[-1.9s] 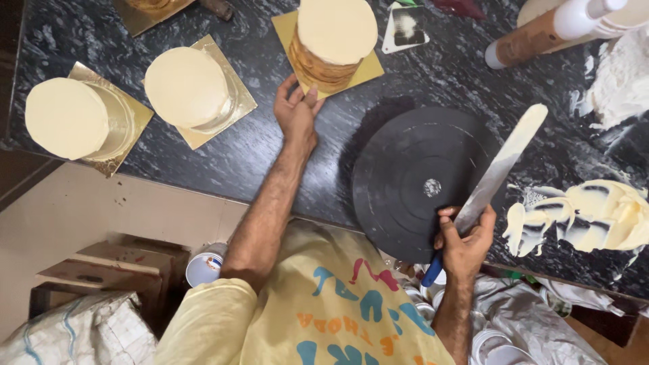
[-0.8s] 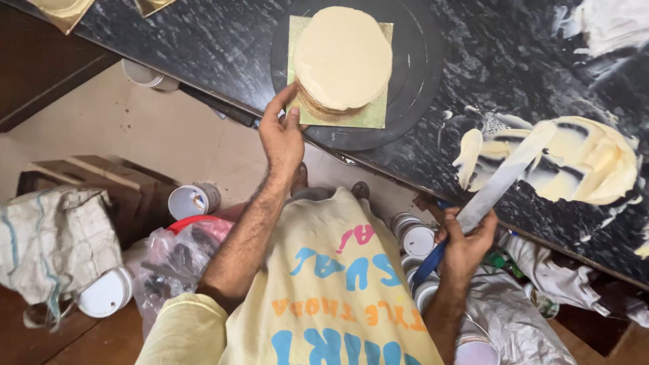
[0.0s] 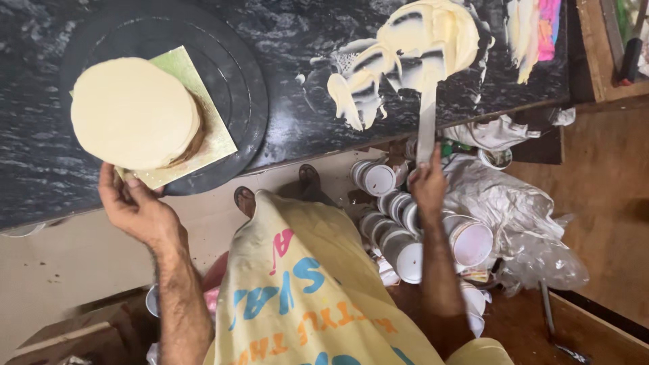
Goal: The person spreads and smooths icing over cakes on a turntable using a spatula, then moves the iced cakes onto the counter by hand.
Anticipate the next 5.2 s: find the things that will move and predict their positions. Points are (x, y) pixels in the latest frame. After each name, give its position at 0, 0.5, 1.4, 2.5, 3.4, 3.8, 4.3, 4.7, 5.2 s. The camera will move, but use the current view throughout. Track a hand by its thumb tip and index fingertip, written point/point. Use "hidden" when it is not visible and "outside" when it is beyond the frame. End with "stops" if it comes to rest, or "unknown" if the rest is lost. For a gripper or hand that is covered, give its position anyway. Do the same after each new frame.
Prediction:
round cake on gold board: (147, 116) (139, 118) (168, 96) (153, 116) (191, 74) (177, 83) (185, 70) (239, 80) (221, 85)
dark round turntable: (165, 97) (165, 97) (165, 97) (157, 117) (215, 69) (214, 74) (223, 56) (252, 80) (220, 86)
blue-handled icing spatula: (426, 137) (433, 92) (404, 108) (406, 129) (165, 79) (169, 91) (206, 102) (419, 107) (466, 97)
left hand: (133, 176)/(114, 158) (136, 184)/(104, 168) (169, 170)/(139, 149) (186, 178)/(170, 172) (220, 139)/(196, 133) (202, 127)/(185, 123) (184, 81)/(147, 73) (169, 94)/(148, 100) (200, 177)/(209, 172)
right hand: (421, 163)/(436, 143) (421, 111)/(431, 87) (383, 141)/(389, 114) (418, 153)/(412, 133) (161, 62)/(141, 64) (148, 72)/(149, 76) (200, 97)/(194, 89) (449, 154)/(427, 122) (474, 116)/(476, 96)

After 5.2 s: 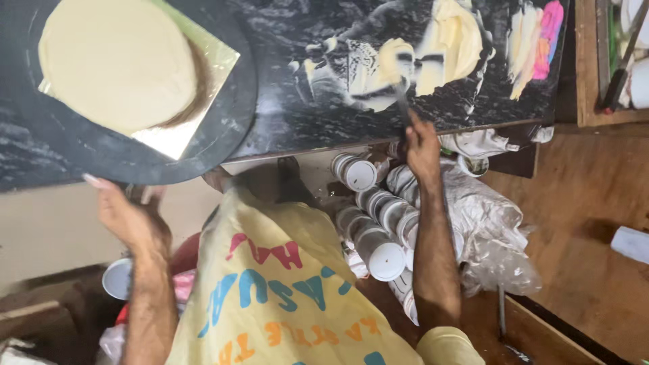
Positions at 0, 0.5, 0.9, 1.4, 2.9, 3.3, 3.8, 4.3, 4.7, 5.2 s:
round cake on gold board: (130, 69) (145, 74) (184, 76) (196, 74) (231, 91) (203, 76) (158, 73) (186, 75) (189, 71) (218, 76)
dark round turntable: (127, 71) (147, 77) (171, 90) (219, 64) (244, 73) (204, 79) (163, 68) (183, 74) (183, 72) (206, 84)
blue-handled icing spatula: (406, 112) (405, 101) (387, 145) (282, 21) (456, 132) (430, 131) (462, 107) (402, 144) (390, 130) (404, 157)
left hand: (96, 176)/(113, 170) (152, 153)/(138, 141) (177, 153)/(167, 138) (214, 155)/(215, 152) (156, 91)/(148, 86) (141, 138)/(120, 149) (107, 133)/(85, 144) (116, 133)/(101, 130) (121, 128)/(111, 120) (97, 121)/(103, 111)
right hand: (411, 131)/(415, 112) (404, 134)/(400, 111) (393, 149)/(390, 130) (334, 31)/(292, 1) (518, 176)/(508, 117) (444, 166)/(446, 137) (460, 127)/(462, 108) (399, 157)/(403, 135) (401, 161)/(402, 146) (414, 167)/(409, 148)

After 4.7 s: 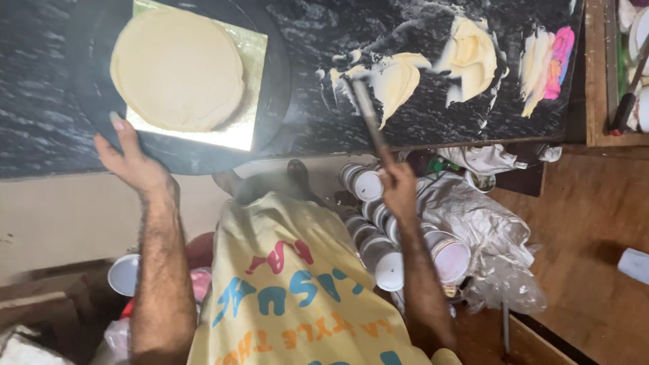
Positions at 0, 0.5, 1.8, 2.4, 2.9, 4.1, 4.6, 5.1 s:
round cake on gold board: (185, 73) (212, 79) (224, 45) (237, 48) (235, 56) (261, 66) (258, 73) (235, 71)
dark round turntable: (178, 73) (198, 86) (266, 21) (263, 34) (231, 59) (248, 72) (274, 56) (277, 50)
blue-handled icing spatula: (377, 137) (388, 164) outside (348, 141) (464, 106) (425, 146) (302, 39) (267, 75)
left hand: (117, 122)/(110, 114) (96, 115)/(104, 106) (247, 125)/(230, 111) (204, 80)/(185, 63) (215, 131)/(194, 113) (197, 117)/(184, 111) (272, 155)/(252, 134) (256, 141)/(237, 132)
right hand: (386, 168)/(388, 153) (397, 175)/(394, 156) outside (400, 155)/(353, 141) (460, 124)/(464, 107) (432, 154)/(423, 138) (357, 53)/(320, 24) (290, 63)/(248, 57)

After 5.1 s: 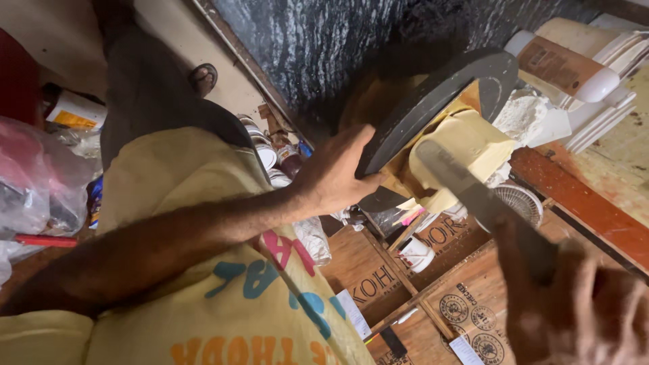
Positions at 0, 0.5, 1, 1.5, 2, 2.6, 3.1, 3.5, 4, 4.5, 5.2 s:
round cake on gold board: (456, 150) (448, 156) (444, 159) (454, 180) (435, 105) (434, 104) (433, 109) (428, 110) (425, 119) (416, 112) (423, 127)
dark round turntable: (434, 122) (431, 127) (428, 132) (431, 152) (436, 145) (439, 130) (439, 130) (439, 130) (428, 137) (416, 128) (424, 136)
blue-handled icing spatula: (487, 205) (473, 213) (472, 213) (476, 270) (365, 226) (354, 192) (373, 173) (398, 222) (357, 199) (385, 233) (378, 239)
left hand: (381, 177)/(369, 146) (394, 157)/(389, 102) (415, 127)/(416, 71) (438, 126)/(459, 111) (395, 142)/(402, 102) (396, 125)/(405, 92) (399, 126)/(406, 89) (393, 124)/(399, 88) (377, 129)/(389, 75) (433, 82)/(427, 37) (324, 185)/(337, 139)
right hand: (539, 258)/(512, 205) (527, 264)/(495, 215) (515, 268)/(485, 226) (458, 302)/(478, 285) (346, 252)/(365, 238) (348, 210)/(350, 199) (359, 193)/(374, 182) (366, 232)/(386, 228) (342, 212)/(336, 209) (369, 265)/(380, 239) (360, 272)/(374, 245)

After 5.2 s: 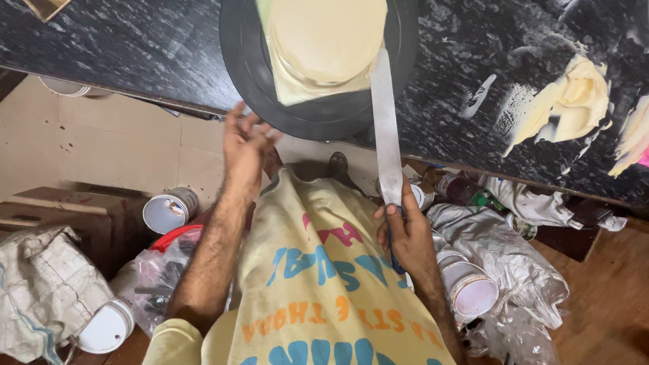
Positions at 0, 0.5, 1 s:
blue-handled icing spatula: (388, 162) (385, 161) (380, 151)
left hand: (272, 141)/(257, 106) (279, 132)/(274, 111) (263, 132)/(243, 97)
right hand: (390, 207)/(398, 173) (389, 212)/(400, 175) (373, 207)/(392, 167)

